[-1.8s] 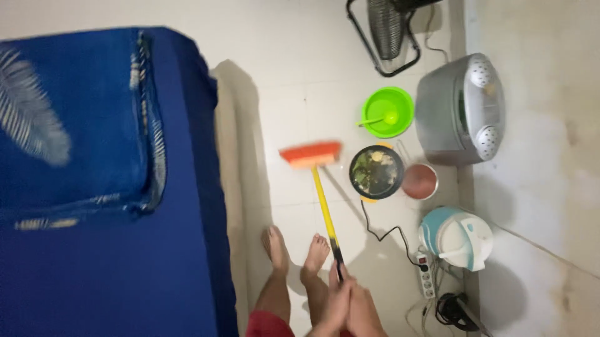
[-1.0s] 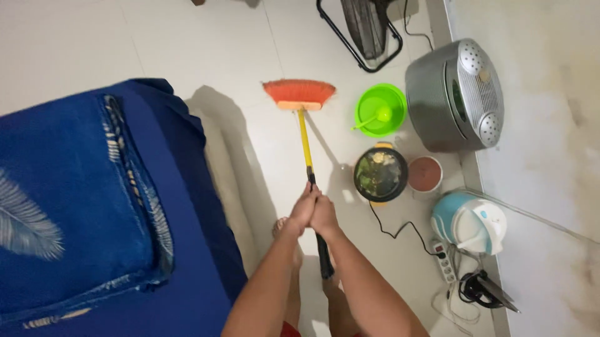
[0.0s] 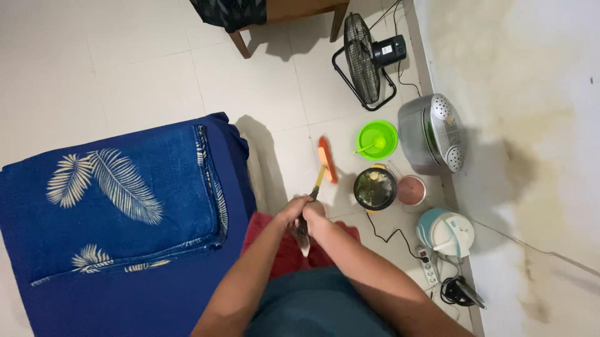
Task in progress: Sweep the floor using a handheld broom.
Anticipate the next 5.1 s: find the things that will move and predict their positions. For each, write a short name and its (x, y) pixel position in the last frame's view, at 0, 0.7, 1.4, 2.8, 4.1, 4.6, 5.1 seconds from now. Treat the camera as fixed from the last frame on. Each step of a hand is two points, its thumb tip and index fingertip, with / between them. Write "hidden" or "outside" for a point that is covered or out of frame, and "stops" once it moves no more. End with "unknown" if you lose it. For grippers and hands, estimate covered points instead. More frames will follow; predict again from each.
orange broom with yellow and black handle: (321, 176) (289, 154) (213, 99) (317, 97) (289, 58) (251, 70) (180, 78)
left hand: (311, 196)/(312, 207) (277, 160)/(282, 168) (216, 123)/(223, 131) (305, 113)/(312, 128) (273, 84)/(281, 93) (246, 95)/(257, 101) (196, 96)/(208, 108)
right hand: (306, 198)/(302, 202) (258, 157)/(255, 163) (228, 132)/(225, 140) (301, 126)/(300, 134) (271, 89)/(273, 100) (245, 98)/(249, 106) (201, 106)/(200, 113)

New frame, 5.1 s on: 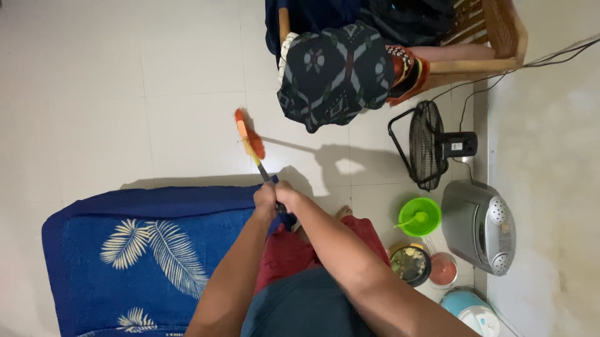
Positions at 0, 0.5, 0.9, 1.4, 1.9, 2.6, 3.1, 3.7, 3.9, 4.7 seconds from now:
orange broom with yellow and black handle: (255, 157) (339, 153) (386, 131) (319, 147) (250, 170) (161, 170) (196, 122) (243, 112) (200, 135) (197, 59)
left hand: (270, 181)/(277, 191) (337, 179)/(331, 183) (367, 149)/(359, 161) (314, 169)/(325, 180) (254, 196)/(264, 202) (194, 183)/(193, 186) (204, 155)/(220, 162) (228, 164)/(239, 167) (202, 176)/(215, 177) (201, 125)/(212, 127)
right hand: (270, 188)/(269, 196) (330, 181)/(327, 187) (369, 161)/(364, 166) (310, 177)/(314, 181) (252, 204)/(256, 207) (212, 191)/(212, 197) (195, 159)/(198, 152) (216, 167)/(218, 168) (202, 182)/(204, 185) (187, 123)/(198, 122)

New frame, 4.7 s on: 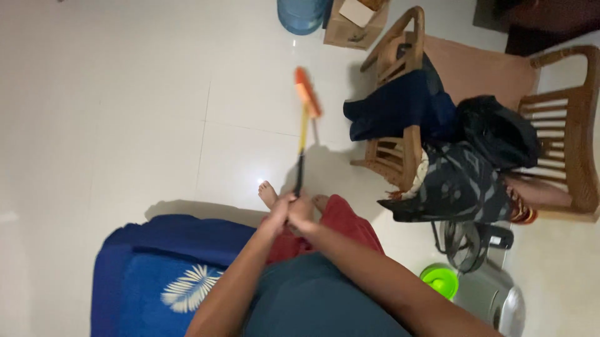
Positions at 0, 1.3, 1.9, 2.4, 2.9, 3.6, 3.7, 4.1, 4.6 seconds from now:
orange broom with yellow and black handle: (304, 136) (240, 116) (338, 127) (269, 116) (250, 79) (340, 48) (334, 49) (278, 48) (212, 28)
left hand: (293, 195)/(298, 196) (247, 171)/(250, 164) (314, 148)/(303, 132) (248, 149)/(258, 155) (254, 116)/(257, 124) (314, 67)/(319, 79) (309, 65)/(317, 76) (258, 70)/(270, 77) (233, 51)/(237, 62)
right hand: (287, 196)/(293, 194) (242, 171)/(237, 173) (314, 154)/(313, 163) (249, 156)/(251, 163) (264, 112)/(256, 121) (312, 78)/(311, 84) (304, 83)/(308, 90) (264, 101)/(263, 91) (233, 64)/(237, 75)

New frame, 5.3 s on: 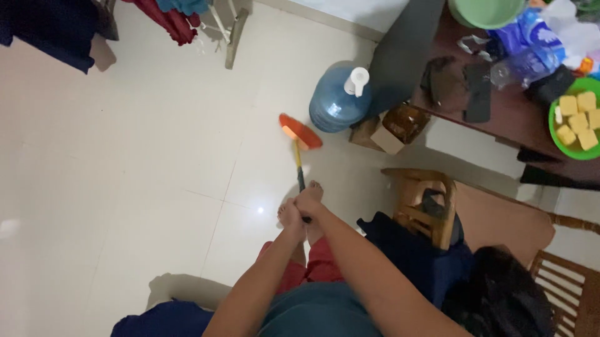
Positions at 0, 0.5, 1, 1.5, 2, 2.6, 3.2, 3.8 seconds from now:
orange broom with yellow and black handle: (298, 157) (237, 180) (291, 103) (270, 117) (236, 108) (348, 16) (375, 4) (341, 33)
left hand: (291, 198)/(300, 197) (263, 204)/(274, 206) (291, 155)/(288, 158) (273, 149)/(289, 153) (259, 134)/(259, 143) (331, 51)/(339, 65) (366, 24)/(376, 45) (332, 45)/(335, 62)
right hand: (295, 196)/(306, 184) (268, 215)/(271, 217) (290, 156)/(298, 154) (278, 172)/(285, 172) (259, 136)/(254, 139) (331, 61)/(336, 67) (367, 36)/(366, 47) (324, 70)/(328, 73)

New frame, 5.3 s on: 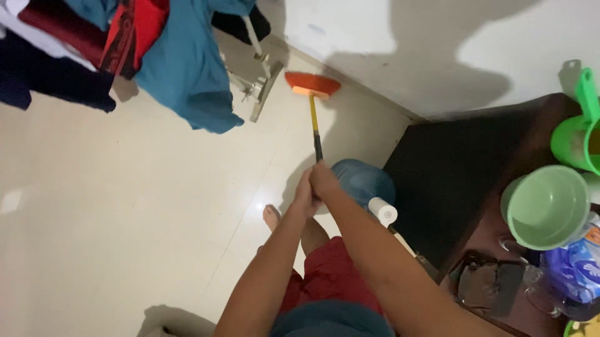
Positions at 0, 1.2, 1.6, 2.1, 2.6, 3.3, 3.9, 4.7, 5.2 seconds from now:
orange broom with yellow and black handle: (315, 126) (208, 279) (283, 302) outside outside (441, 328) outside outside outside
left hand: (308, 167)/(321, 174) (241, 316)/(230, 311) (285, 319)/(282, 313) outside outside outside/(436, 331) outside outside outside
right hand: (315, 172)/(320, 171) (236, 326)/(241, 321) (286, 333)/outside outside outside outside outside outside outside

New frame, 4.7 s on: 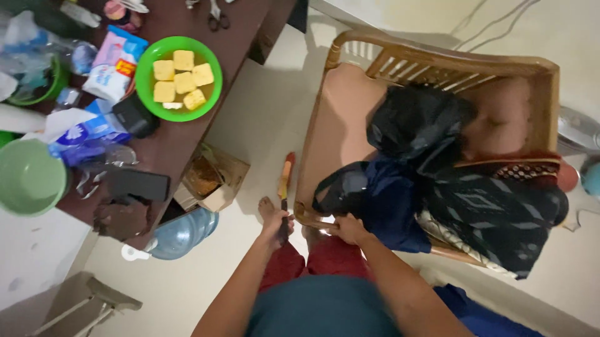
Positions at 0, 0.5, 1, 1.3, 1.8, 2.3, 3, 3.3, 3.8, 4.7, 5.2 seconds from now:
orange broom with yellow and black handle: (284, 194) (281, 168) (281, 115) (293, 76) (287, 122) (274, 183) (242, 119) (241, 149) (277, 202) (285, 166) (278, 225)
wooden armchair with tan seat: (422, 150) (399, 149) stops
left hand: (286, 212)/(287, 214) (288, 196)/(296, 197) (286, 160)/(286, 155) (290, 116)/(291, 112) (284, 163)/(282, 160) (275, 230)/(275, 222) (251, 146)/(249, 142) (251, 170)/(265, 174) (279, 225)/(285, 226) (283, 206)/(282, 196) (282, 279)/(283, 270)
right hand: (327, 231)/(334, 225) (294, 202)/(291, 208) (287, 169)/(294, 163) (290, 121)/(294, 113) (277, 173)/(289, 156) (278, 238)/(282, 225) (252, 149)/(253, 145) (262, 183)/(261, 171) (295, 272)/(297, 267) (271, 212)/(276, 204) (277, 288)/(279, 283)

